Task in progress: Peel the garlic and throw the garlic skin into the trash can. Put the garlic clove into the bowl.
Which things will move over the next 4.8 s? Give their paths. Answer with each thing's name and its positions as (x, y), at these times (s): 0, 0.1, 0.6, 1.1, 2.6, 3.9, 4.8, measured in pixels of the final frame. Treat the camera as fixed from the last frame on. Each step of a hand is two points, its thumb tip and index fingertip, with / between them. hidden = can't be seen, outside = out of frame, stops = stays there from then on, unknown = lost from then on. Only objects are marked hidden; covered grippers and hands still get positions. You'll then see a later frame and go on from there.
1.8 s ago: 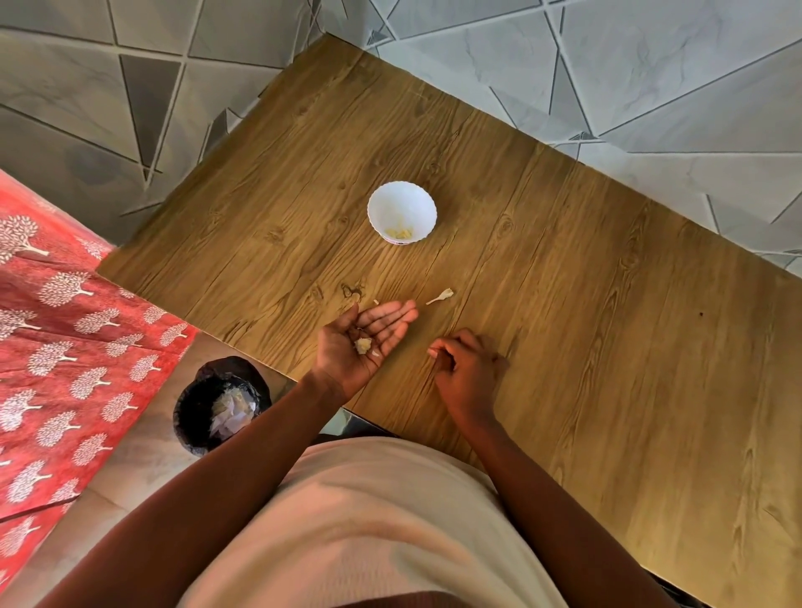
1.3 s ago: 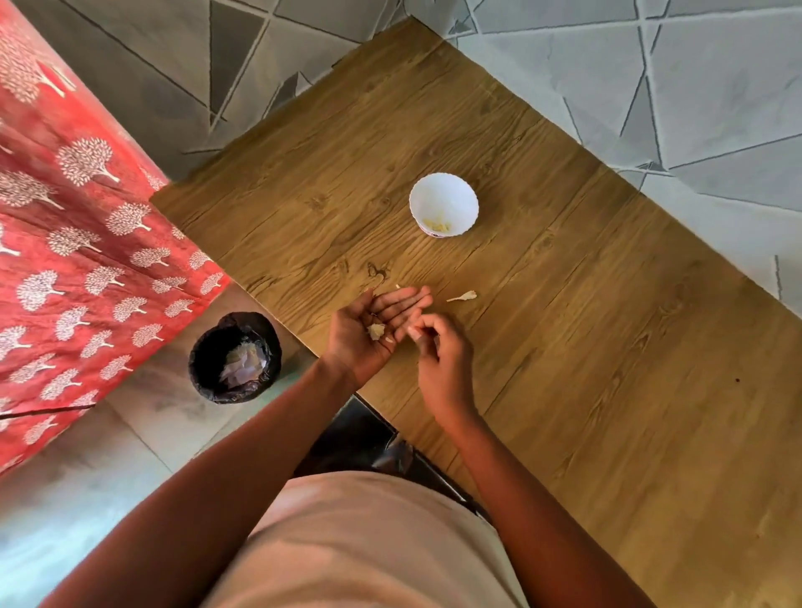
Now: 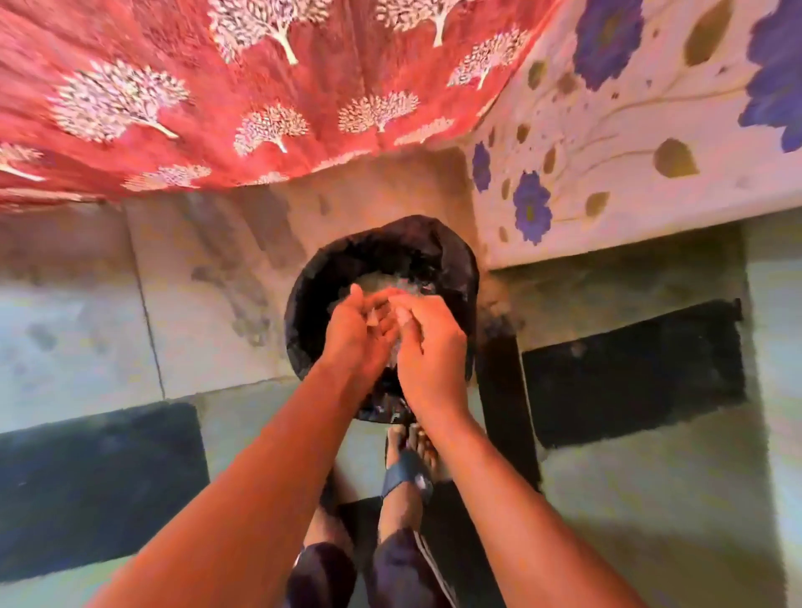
left hand: (354, 289)/(397, 298) (351, 286)/(391, 299) (349, 258)/(399, 267) (324, 270)/(365, 264) unknown
right hand: (408, 312)/(392, 302) (373, 319)/(363, 300) (388, 278)/(377, 289) (383, 285)/(378, 267) unknown

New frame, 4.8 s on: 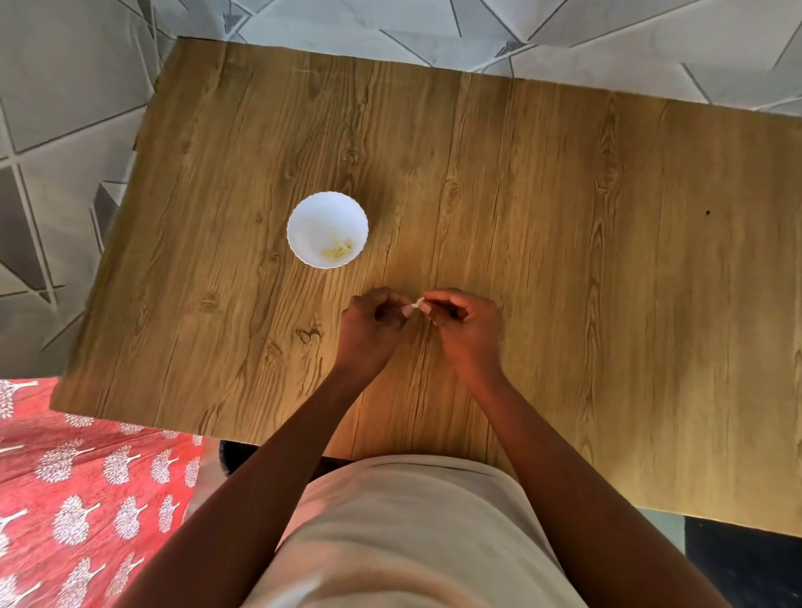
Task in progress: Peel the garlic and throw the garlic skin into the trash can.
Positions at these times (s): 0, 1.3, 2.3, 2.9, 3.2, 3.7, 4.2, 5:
garlic piece with stem: (417, 303) (392, 311) stops
left hand: (410, 309)/(409, 305) (379, 331)/(379, 310) (381, 353)/(370, 334) (378, 351)/(370, 339) (393, 349)/(393, 341) (383, 349)/(390, 352) (379, 351)/(385, 356) (372, 349)/(382, 355)
right hand: (426, 305)/(425, 293) (420, 327)/(418, 316) (409, 345)/(411, 351) (408, 336)/(412, 330) (402, 342)/(406, 342) (404, 348)/(398, 352) (419, 357)/(405, 356) (416, 359)/(418, 360)

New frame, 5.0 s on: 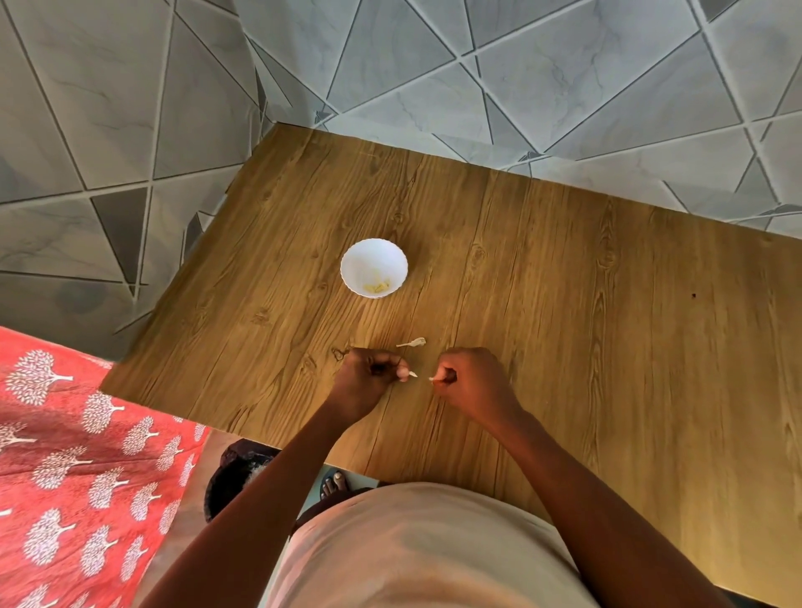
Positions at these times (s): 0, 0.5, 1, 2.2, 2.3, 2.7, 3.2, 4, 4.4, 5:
left hand: (398, 371)/(407, 376) (403, 375)/(410, 374) (401, 379)/(410, 381) (406, 365)/(417, 370) (404, 363)/(416, 366) (406, 364)/(413, 359) (398, 368)/(407, 359) (403, 376)/(411, 373) (408, 377)/(415, 371) (412, 373)/(417, 368)
right hand: (437, 384)/(439, 384) (420, 380)/(417, 373) (430, 379)/(434, 389) (428, 376)/(425, 377) (418, 380)/(419, 368) (416, 370)/(414, 367) (424, 376)/(424, 372) (416, 378)/(419, 376) (430, 368)/(425, 372) (428, 369)/(423, 371)

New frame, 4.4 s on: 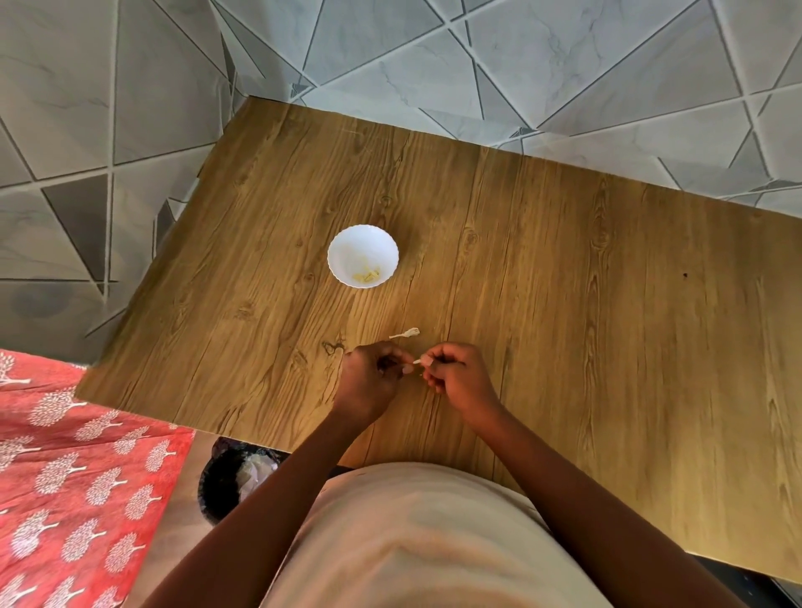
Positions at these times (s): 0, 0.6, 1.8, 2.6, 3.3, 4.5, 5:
small garlic clove: (417, 362) (416, 363) (418, 361) (359, 358) (347, 363) stops
left hand: (403, 370)/(410, 363) (407, 365)/(412, 360) (401, 376)/(405, 364) (348, 406)/(356, 387) (378, 405)/(381, 374) (370, 406)/(368, 378) (369, 405)/(367, 377)
right hand: (425, 360)/(421, 365) (423, 361)/(418, 363) (428, 362)/(425, 360) (372, 359)/(366, 357) (469, 354)/(480, 335) (394, 408)/(385, 381) (398, 406)/(392, 378)

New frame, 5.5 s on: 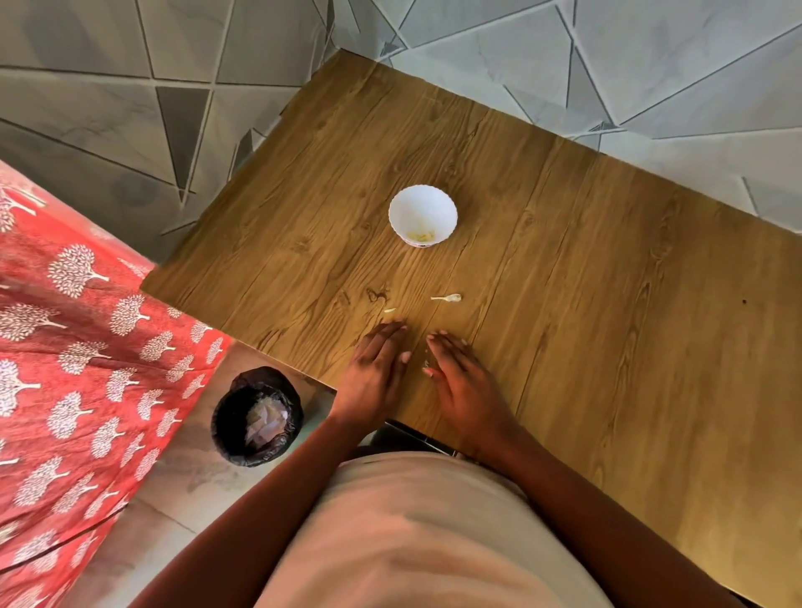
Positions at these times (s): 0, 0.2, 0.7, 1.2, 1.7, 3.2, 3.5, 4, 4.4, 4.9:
thin garlic skin flakes: hidden hidden hidden (417, 339) (403, 327) (356, 359) (356, 357) (356, 356) (355, 356) (299, 355)
left hand: (406, 353)/(404, 329) (407, 353)/(404, 330) (401, 348)/(403, 330) (385, 299)/(428, 303) (409, 288)/(455, 294) (357, 320)/(401, 315) (360, 318)/(403, 313) (356, 317)/(401, 313) (356, 317)/(401, 313) (306, 315)/(351, 312)
right hand: (430, 367)/(431, 339) (428, 365)/(426, 344) (434, 372)/(430, 369) (421, 334)/(413, 323) (417, 325)/(416, 329) (453, 338)/(445, 326) (445, 338)/(440, 333) (430, 339)/(425, 336) (430, 347)/(425, 340) (320, 346)/(317, 349)

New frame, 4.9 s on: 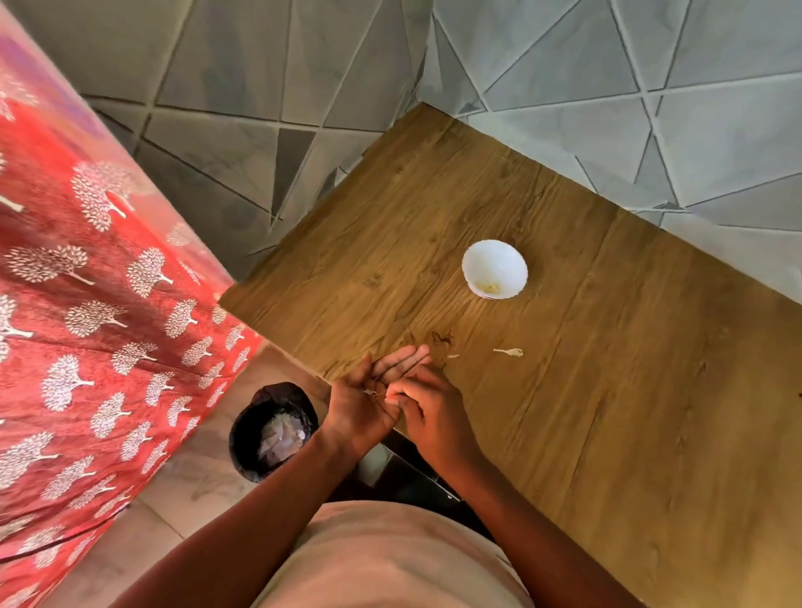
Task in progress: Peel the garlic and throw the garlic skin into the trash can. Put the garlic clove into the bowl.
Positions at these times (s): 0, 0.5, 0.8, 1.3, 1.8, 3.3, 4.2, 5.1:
thin garlic skin flakes: (371, 392) (249, 434) (234, 446) hidden hidden hidden hidden hidden
left hand: (379, 353)/(424, 356) (240, 398)/(275, 375) (214, 425)/(242, 399) (245, 438)/(262, 424) (233, 441)/(255, 426) (211, 458)/(219, 450) (454, 384)/(463, 357) (478, 276)/(497, 267)
right hand: (397, 388)/(391, 390) (266, 415)/(257, 422) (241, 427)/(233, 430) (263, 435)/(257, 436) (259, 438)/(258, 433) (247, 433)/(243, 433) (526, 406)/(524, 393) (521, 396)/(520, 382)

